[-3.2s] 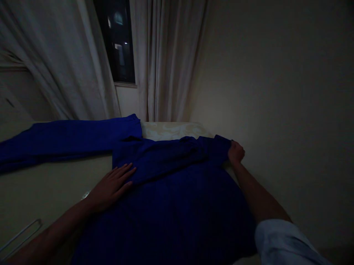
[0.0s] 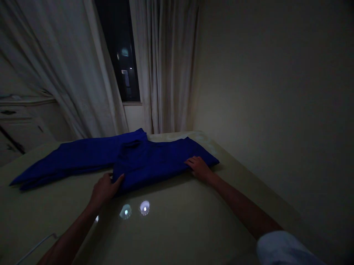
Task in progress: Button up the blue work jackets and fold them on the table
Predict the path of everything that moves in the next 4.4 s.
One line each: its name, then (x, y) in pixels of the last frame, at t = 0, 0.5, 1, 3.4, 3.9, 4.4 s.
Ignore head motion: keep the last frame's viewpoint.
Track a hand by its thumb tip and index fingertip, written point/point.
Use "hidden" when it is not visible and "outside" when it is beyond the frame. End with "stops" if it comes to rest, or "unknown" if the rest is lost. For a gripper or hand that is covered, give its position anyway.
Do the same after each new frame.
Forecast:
blue work jacket: (160, 160) (212, 181) (211, 151) (214, 146) stops
blue work jacket: (80, 154) (80, 154) (80, 154) hidden (171, 192) (165, 191)
left hand: (123, 175)/(115, 177) (172, 245)/(177, 241) (143, 173)/(144, 174) unknown
right hand: (189, 171)/(184, 164) (211, 161)/(209, 154) (196, 160)/(193, 156) (247, 183)/(241, 177) (181, 152)/(181, 151) (146, 133)/(146, 126)

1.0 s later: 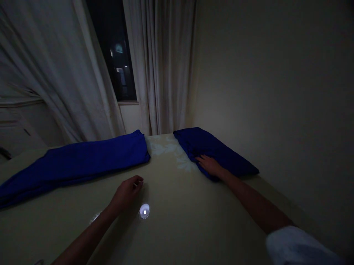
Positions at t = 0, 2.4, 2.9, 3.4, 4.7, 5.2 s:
blue work jacket: (83, 160) hidden (173, 202) (166, 204) (170, 198) (172, 203)
right hand: (198, 164)/(195, 160) (257, 190)/(249, 183) (182, 155)/(182, 154) (144, 136)/(143, 129) (172, 142)/(176, 136) (170, 160)/(173, 152)

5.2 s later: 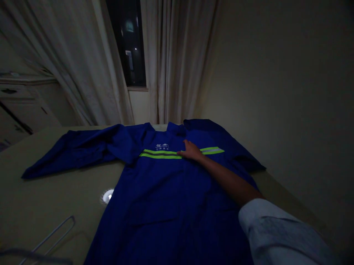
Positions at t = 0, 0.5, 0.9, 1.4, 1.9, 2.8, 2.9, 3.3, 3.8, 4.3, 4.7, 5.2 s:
blue work jacket: (180, 191) (185, 199) (189, 199) (191, 197) (192, 195) (191, 195) (191, 196) (192, 197) (194, 194) (194, 195) (197, 200) (198, 205)
right hand: (179, 150)/(182, 143) (185, 163)/(188, 157) (198, 176)/(194, 174) (189, 172)/(188, 169) (189, 167)/(189, 167) (190, 165)/(190, 165) (190, 164)/(191, 164) (191, 198)/(191, 191) (193, 194)/(192, 194) (195, 186)/(194, 185) (197, 185)/(197, 185) (194, 183)/(198, 183)

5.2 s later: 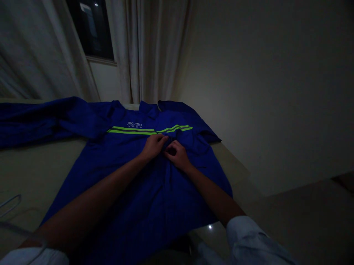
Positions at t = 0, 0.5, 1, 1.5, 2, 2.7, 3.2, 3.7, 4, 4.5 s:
left hand: (168, 137)/(164, 145) (168, 161)/(158, 166) (170, 179)/(159, 187) (172, 170)/(164, 177) (174, 170)/(168, 177) (174, 169)/(171, 170) (175, 170)/(172, 173) (175, 170)/(172, 173) (175, 167)/(172, 173) (175, 169)/(179, 169)
right hand: (163, 152)/(166, 152) (168, 187)/(165, 182) (165, 192)/(165, 190) (169, 182)/(167, 182) (170, 181)/(167, 181) (169, 180)/(169, 181) (169, 180)/(171, 182) (170, 180)/(172, 182) (171, 180)/(170, 181) (175, 172)/(181, 167)

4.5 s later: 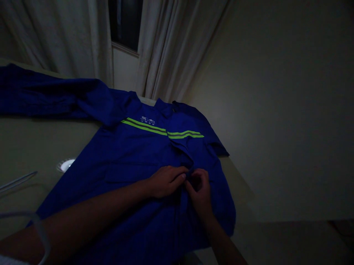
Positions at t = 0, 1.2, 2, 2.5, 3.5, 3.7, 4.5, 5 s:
blue work jacket: (174, 174) (166, 167) (166, 164) (166, 165) (169, 168) stops
left hand: (186, 176)/(189, 177) (173, 185)/(178, 168) (171, 184)/(180, 170) (170, 182)/(176, 172) (166, 145)/(166, 145) stops
right hand: (184, 179)/(191, 175) (167, 117)/(173, 111) (182, 102)/(179, 100) unknown

